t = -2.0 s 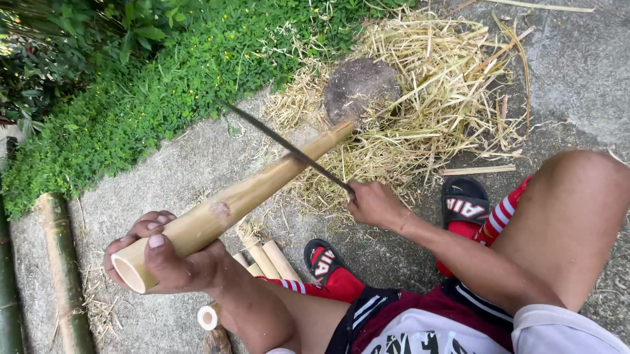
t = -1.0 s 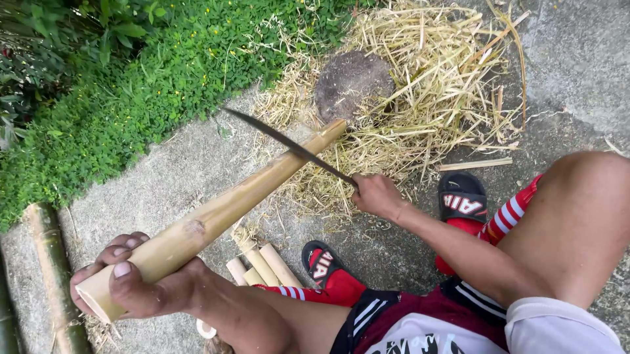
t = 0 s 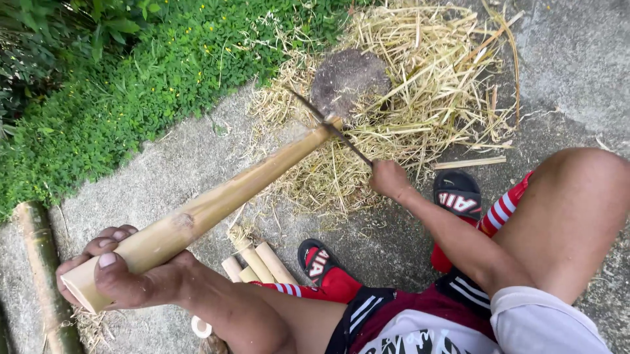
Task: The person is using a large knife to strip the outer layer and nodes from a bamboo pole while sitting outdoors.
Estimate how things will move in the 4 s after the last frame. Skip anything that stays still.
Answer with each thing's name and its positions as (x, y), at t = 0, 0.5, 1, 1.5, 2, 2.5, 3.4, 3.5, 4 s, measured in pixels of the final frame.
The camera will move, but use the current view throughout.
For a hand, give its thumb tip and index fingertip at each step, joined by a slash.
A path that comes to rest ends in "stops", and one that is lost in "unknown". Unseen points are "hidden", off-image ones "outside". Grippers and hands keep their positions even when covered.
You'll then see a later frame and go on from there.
pale shaved bamboo pole: (208, 209) (205, 208) (199, 210) (233, 195) (252, 205) (248, 209) (245, 205) (243, 206) (236, 211)
long dark machete: (330, 128) (345, 124) (345, 124) (268, 156) (244, 157) (267, 149) (322, 127) (316, 136) (322, 130)
left hand: (106, 255)/(75, 268) (97, 255)/(72, 265) (97, 253)/(74, 262) (171, 244)/(134, 242) (191, 259)/(150, 258) (178, 254)/(144, 254) (170, 259)/(132, 262) (168, 262)/(131, 264) (152, 260)/(113, 258)
right hand: (377, 178)/(373, 171) (382, 178)/(379, 169) (390, 178)/(386, 173) (339, 208)/(340, 205) (343, 213)/(346, 205) (351, 210)/(351, 203) (372, 187)/(370, 183) (369, 190)/(367, 188) (380, 184)/(372, 179)

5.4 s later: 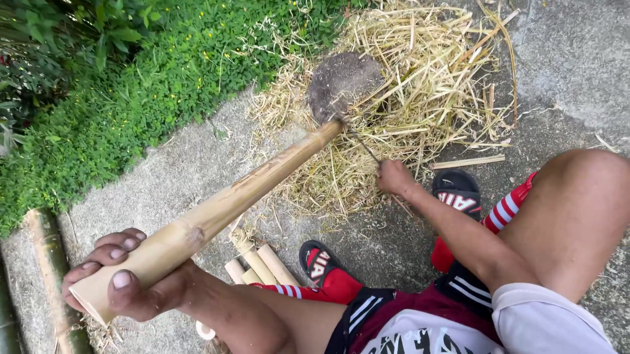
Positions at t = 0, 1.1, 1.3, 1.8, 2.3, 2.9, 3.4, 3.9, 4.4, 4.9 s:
pale shaved bamboo pole: (213, 216) (223, 214) (224, 216) (225, 211) (226, 209) (228, 214) (220, 209) (220, 210) (214, 210) (213, 214)
long dark machete: (348, 129) (264, 157) (315, 136) (306, 131) (270, 152) (231, 185) (272, 159) (277, 153) (318, 126) (349, 128)
left hand: (113, 277)/(81, 280) (143, 270)/(112, 273) (146, 269)/(115, 272) (140, 271)/(104, 272) (137, 272)/(99, 277) (138, 273)/(105, 279) (121, 262)/(90, 271) (118, 268)/(89, 274) (108, 270)/(83, 277) (100, 268)/(80, 274)
right hand: (384, 179)/(384, 178) (342, 204)/(343, 200) (366, 194)/(366, 188) (358, 189)/(359, 183) (342, 206)/(342, 206) (334, 223)/(335, 214) (355, 197)/(356, 193) (354, 194)/(352, 191) (373, 179)/(370, 177) (392, 183)/(390, 180)

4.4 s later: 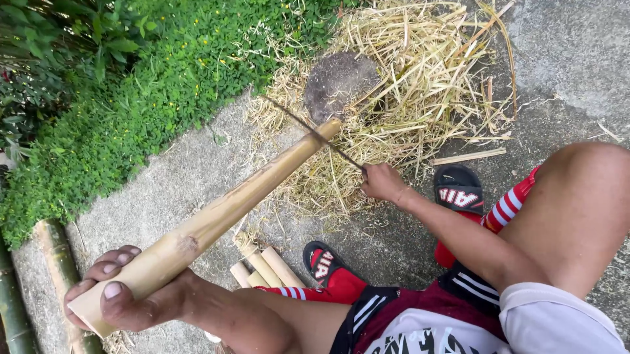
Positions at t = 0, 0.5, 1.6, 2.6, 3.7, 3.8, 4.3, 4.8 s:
pale shaved bamboo pole: (211, 222) (209, 227) (202, 227) (222, 231) (219, 231) (216, 234) stops
long dark machete: (314, 133) (346, 133) (344, 131) (224, 183) (273, 156) (274, 164) (278, 157) (265, 163)
left hand: (104, 289)/(80, 295) (96, 287)/(77, 293) (103, 278)/(75, 279) (155, 289)/(107, 304) (127, 290)/(87, 303) (125, 292)/(84, 305) (117, 295)/(81, 311) (114, 293)/(71, 309)
right hand: (371, 183)/(368, 181) (390, 186)/(388, 184) (374, 175)/(376, 176) (322, 221)/(325, 213) (339, 197)/(345, 196) (339, 204)/(344, 206) (342, 195)/(345, 196) (343, 196)/(347, 192)

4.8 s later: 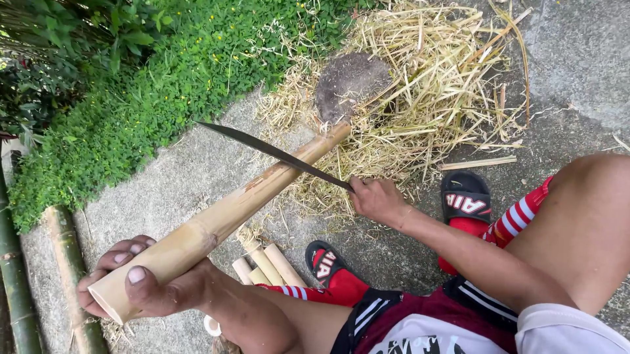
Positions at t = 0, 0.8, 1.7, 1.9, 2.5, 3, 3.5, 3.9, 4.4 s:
pale shaved bamboo pole: (225, 216) (220, 216) (240, 220) (234, 218) (228, 212) (230, 212) (230, 218) (228, 211) (222, 211)
long dark machete: (277, 153) (318, 134) (189, 205) (251, 170) (327, 134) (254, 162) (324, 133) (277, 157) (335, 120)
left hand: (131, 268)/(88, 281) (115, 275)/(81, 285) (165, 271)/(114, 284) (153, 264)/(105, 281) (150, 259)/(110, 274) (142, 260)/(102, 277) (140, 262)/(103, 277) (134, 262)/(92, 280) (124, 264)/(98, 278)
right hand: (354, 190)/(357, 186) (368, 175)/(370, 178) (323, 245)/(327, 231) (338, 212)/(344, 207) (367, 179)/(368, 183) (332, 210)/(337, 204) (372, 177)/(373, 178) (349, 197)/(350, 198) (375, 168)/(378, 172)

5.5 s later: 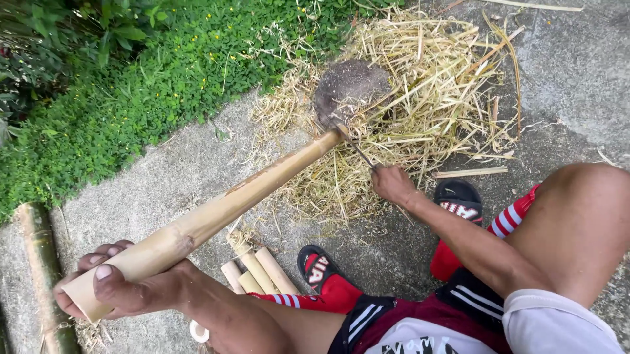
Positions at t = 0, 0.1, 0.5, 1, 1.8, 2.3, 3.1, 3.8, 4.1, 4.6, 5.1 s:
pale shaved bamboo pole: (207, 219) (210, 221) (210, 227) (210, 219) (208, 224) (207, 231) (235, 228) (229, 232) (230, 231) (228, 225) (226, 231)
long dark machete: (348, 139) (316, 141) (322, 138) (319, 136) (318, 139) (348, 135) (193, 203) (298, 164) (237, 190) (316, 143) (326, 144)
left hand: (100, 269)/(58, 290) (102, 269)/(70, 284) (107, 277)/(66, 290) (102, 270)/(71, 279) (99, 267)/(62, 284) (107, 281)/(69, 286) (164, 279)/(119, 285) (147, 279)/(108, 286) (154, 284)/(110, 291) (146, 279)/(103, 287) (143, 279)/(100, 288)
right hand: (379, 173)/(380, 180) (369, 177)/(373, 184) (370, 174)/(374, 181) (372, 179)/(375, 183) (370, 177)/(370, 182) (375, 180)/(376, 178) (319, 253)/(319, 237) (355, 212)/(352, 215) (331, 233)/(331, 232) (369, 193)/(368, 194) (372, 184)/(373, 192)

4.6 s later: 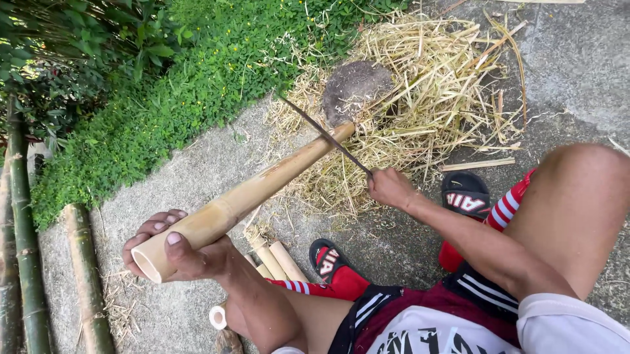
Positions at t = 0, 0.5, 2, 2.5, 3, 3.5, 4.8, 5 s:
pale shaved bamboo pole: (243, 198) (241, 203) (242, 203) (242, 206) (239, 204) (237, 203) (227, 201) (229, 203)
long dark machete: (324, 134) (333, 135) (314, 140) (329, 140) (320, 138) (323, 138) (355, 135) (283, 154)
left hand: (173, 239)/(135, 248) (170, 239)/(133, 248) (161, 239)/(128, 255) (164, 239)/(131, 254) (157, 243)/(124, 261) (152, 244)/(124, 259) (146, 244)/(114, 261) (146, 240)/(116, 259)
right hand: (376, 181)/(375, 183) (379, 173)/(379, 181) (365, 185)/(365, 187) (375, 184)/(374, 186) (367, 185)/(366, 187) (371, 181)/(371, 187) (382, 175)/(383, 185) (356, 190)/(357, 189)

